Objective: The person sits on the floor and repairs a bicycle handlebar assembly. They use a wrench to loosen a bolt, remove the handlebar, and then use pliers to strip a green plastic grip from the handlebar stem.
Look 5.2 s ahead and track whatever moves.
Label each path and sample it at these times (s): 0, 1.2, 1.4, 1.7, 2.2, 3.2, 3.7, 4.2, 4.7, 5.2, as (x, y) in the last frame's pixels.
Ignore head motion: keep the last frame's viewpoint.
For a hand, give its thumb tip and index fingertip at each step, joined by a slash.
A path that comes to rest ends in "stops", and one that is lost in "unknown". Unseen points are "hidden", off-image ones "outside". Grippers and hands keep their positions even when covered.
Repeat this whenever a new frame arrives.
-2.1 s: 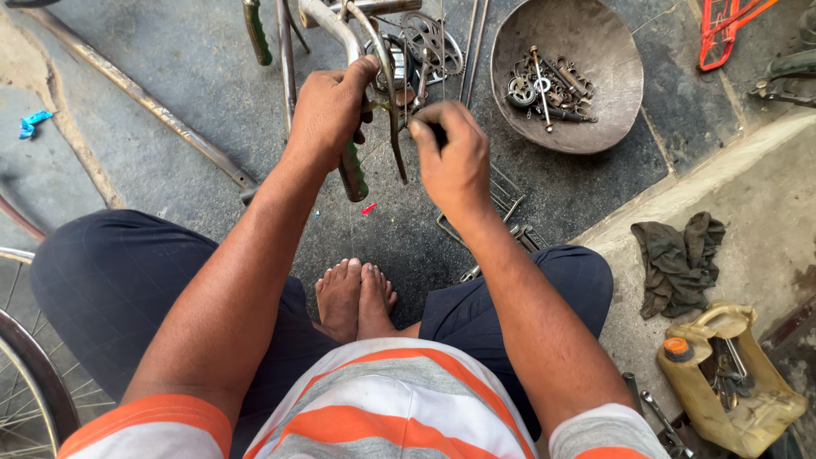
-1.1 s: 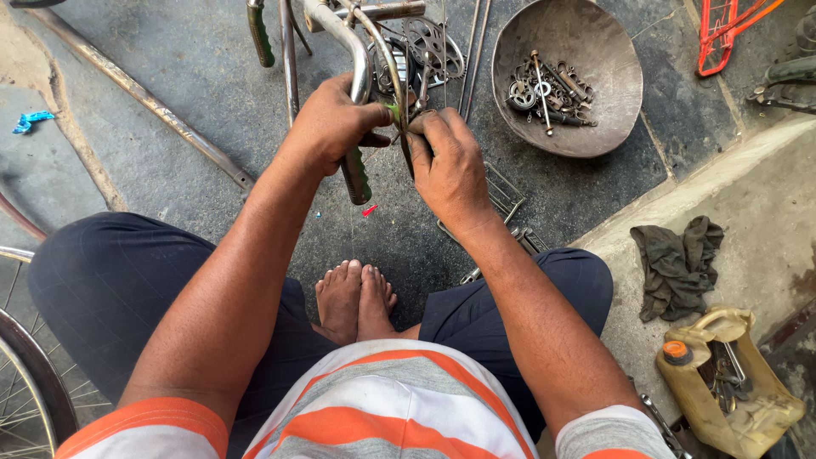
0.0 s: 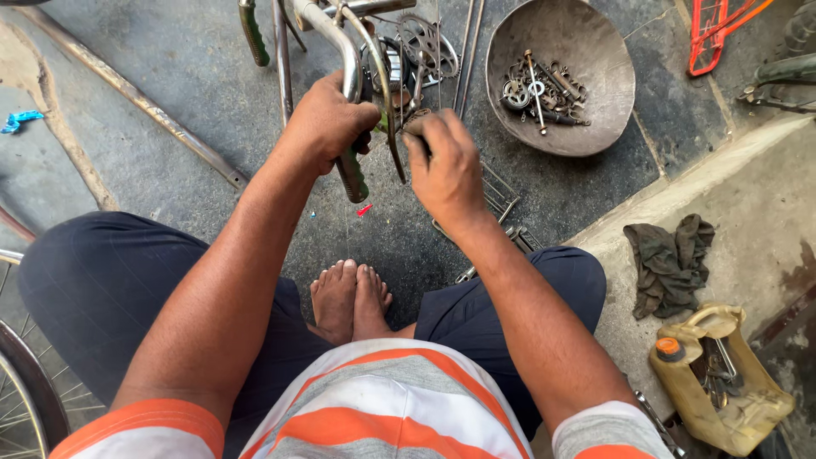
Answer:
chrome bicycle handlebar with green grips: (334, 36) (332, 32) (321, 35) (321, 33) (319, 33) (321, 29) (316, 35) (298, 21) (301, 14) (296, 14)
green plastic lever sleeve: (385, 122) (383, 138) (378, 125) (378, 130) (374, 107) (401, 127) (398, 118) (366, 78) (367, 116) (353, 116)
left hand: (377, 114)/(373, 99) (373, 112)/(372, 100) (365, 104)/(364, 95) (364, 109)/(366, 100) (360, 89)/(362, 67) (368, 83)/(373, 73) (338, 63)/(383, 52) (306, 46)/(349, 78) (327, 63)/(346, 75) (317, 65)/(334, 70)
right hand: (410, 140)/(414, 137) (413, 184)/(412, 171) (422, 220)/(424, 213) (430, 161)/(430, 159) (397, 109)/(397, 103) (431, 121)/(430, 121) (413, 153)/(417, 152) (390, 126)/(390, 128) (408, 118)/(405, 119) (389, 133)/(392, 129)

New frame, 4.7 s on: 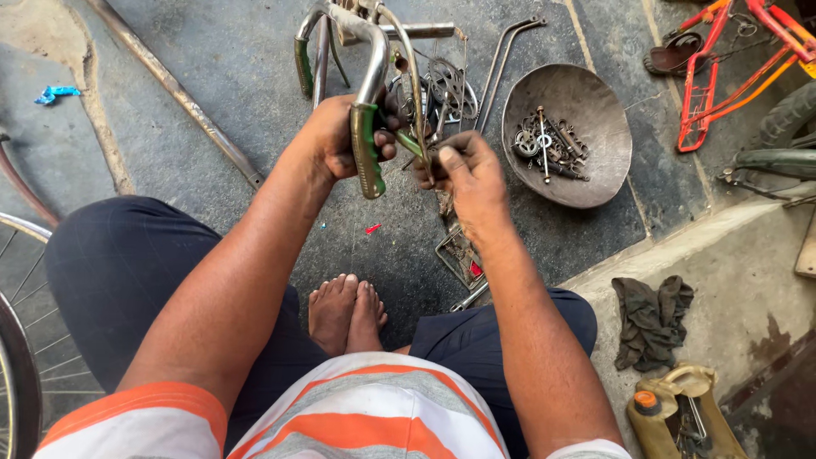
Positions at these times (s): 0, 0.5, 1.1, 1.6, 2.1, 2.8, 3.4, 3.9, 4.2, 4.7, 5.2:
chrome bicycle handlebar with green grips: (363, 48) (360, 48) (362, 46) (374, 66) (358, 173) (413, 111) (400, 132) (387, 132) (365, 133) (363, 130) (368, 135)
green plastic lever sleeve: (408, 143) (397, 140) (397, 148) (401, 171) (371, 172) (333, 172) stops
left hand: (375, 92)/(390, 105) (364, 93)/(379, 99) (349, 80)/(366, 94) (358, 112)/(371, 132) (340, 165)/(327, 167) (400, 140)/(397, 115) (412, 159)/(411, 163) (388, 149)/(404, 140) (363, 144)/(373, 127) (326, 222)/(324, 208) (362, 214)/(363, 206)
right hand: (441, 150)/(438, 150) (426, 160)/(428, 157) (421, 184)/(427, 180) (449, 145)/(447, 143) (432, 179)/(432, 179) (555, 185)/(564, 181) (431, 200)/(437, 194) (413, 198)/(415, 193) (380, 192)/(381, 187) (363, 183)/(369, 183) (372, 190)/(379, 189)

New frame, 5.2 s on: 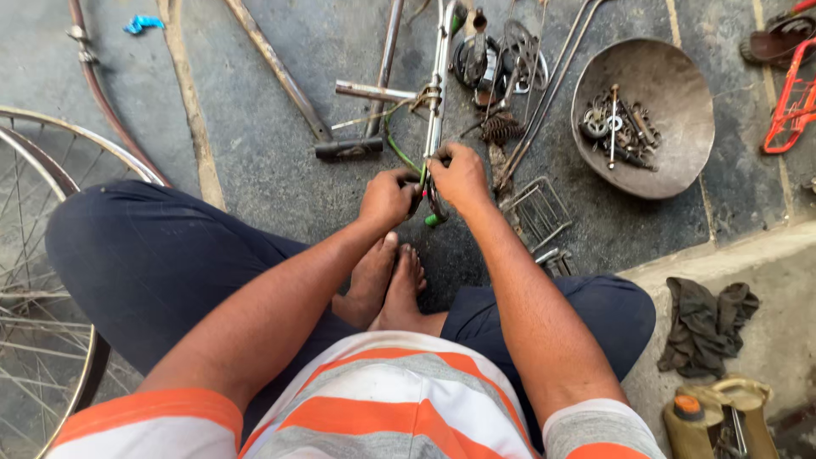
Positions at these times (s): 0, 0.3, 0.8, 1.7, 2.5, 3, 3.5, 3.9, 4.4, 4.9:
right hand: (431, 163)/(438, 164) (433, 169)/(440, 169) (436, 176)/(441, 175) (434, 186)/(441, 179) (435, 202)/(442, 197) (436, 205)/(442, 202) (443, 203)/(448, 199) (438, 198)/(443, 197) (438, 200)/(442, 200) (436, 204)/(443, 200)

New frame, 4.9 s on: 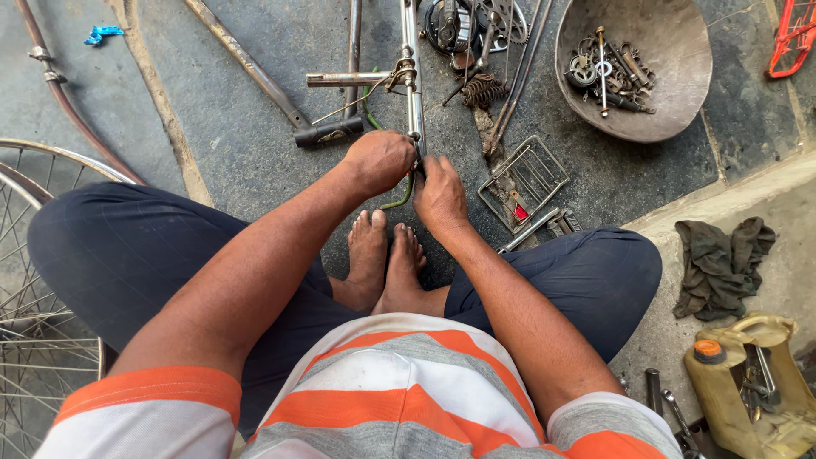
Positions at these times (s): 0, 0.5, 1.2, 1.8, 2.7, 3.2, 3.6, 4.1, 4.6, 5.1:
chrome bicycle handlebar with green grips: (412, 82) (410, 77) (410, 77) (413, 80) (417, 73) (414, 47) (417, 51) (414, 48) (412, 49) (410, 27)
left hand: (399, 162)/(394, 165) (396, 170)/(393, 174) (387, 177)/(392, 179) (397, 180)/(393, 182) (403, 179)/(399, 178) (407, 147)/(404, 147) (411, 154)/(406, 149) (409, 150)/(405, 148) (412, 159)/(404, 153) (412, 151)/(408, 148)
right hand: (418, 176)/(425, 170) (420, 193)/(421, 184) (420, 184)/(422, 179) (416, 184)/(422, 180) (424, 182)/(430, 180) (436, 157)/(441, 155) (430, 153)/(435, 150) (430, 170)/(435, 164) (430, 158)/(436, 156) (430, 157)/(438, 153)

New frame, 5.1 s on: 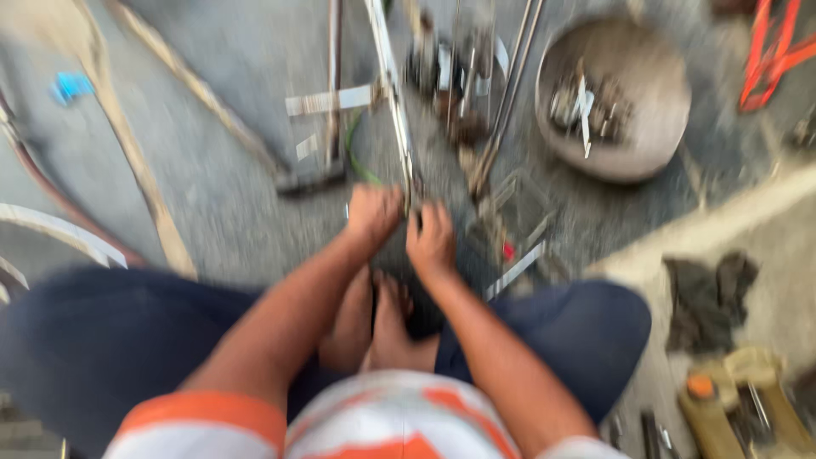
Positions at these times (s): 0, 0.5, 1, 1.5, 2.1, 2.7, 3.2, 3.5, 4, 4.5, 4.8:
chrome bicycle handlebar with green grips: (390, 94) (397, 116) (391, 111) (392, 116) (392, 116) (397, 117) (400, 119) (400, 118) (395, 114) (401, 116) (404, 112)
left hand: (396, 205)/(392, 202) (393, 220)/(389, 217) (382, 221)/(380, 217) (395, 208)/(389, 227) (401, 202)/(398, 213) (402, 203)/(398, 213) (406, 207)/(395, 215) (405, 208)/(398, 213) stops
right hand: (413, 214)/(421, 211) (413, 234)/(418, 226) (424, 230)/(431, 226) (420, 226)/(431, 220) (416, 222)/(420, 217) (415, 230)/(421, 223) (418, 224)/(424, 220) (416, 227)/(423, 223) (418, 231)/(423, 228) (416, 228)/(422, 224) (421, 234)/(427, 232)

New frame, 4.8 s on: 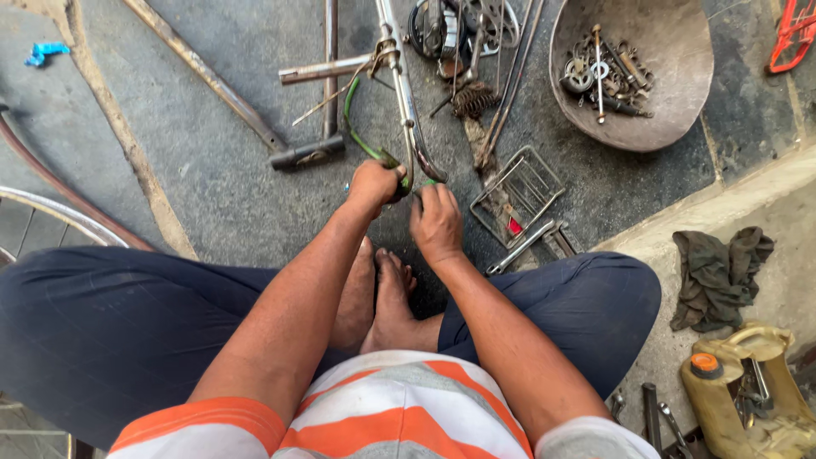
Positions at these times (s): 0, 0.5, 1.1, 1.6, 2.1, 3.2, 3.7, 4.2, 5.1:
chrome bicycle handlebar with green grips: (395, 64) (389, 70) (427, 130) (478, 284) (476, 292) (466, 235) (463, 223) (471, 225) (480, 232)
left hand: (403, 169)/(395, 173) (402, 169)/(397, 170) (429, 186)/(438, 186) (528, 374)/(529, 339) (525, 344)/(533, 336) (541, 329)/(537, 308) (537, 320)/(540, 301) (534, 316)/(536, 301) (535, 315)/(530, 302)
right hand: (414, 199)/(421, 197) (441, 179)/(447, 178) (497, 153)/(504, 152) (581, 268)/(597, 264) (594, 289)/(607, 283) (571, 341)/(590, 346) (568, 347)/(588, 354) (561, 372)/(578, 377) (582, 390)/(590, 387)

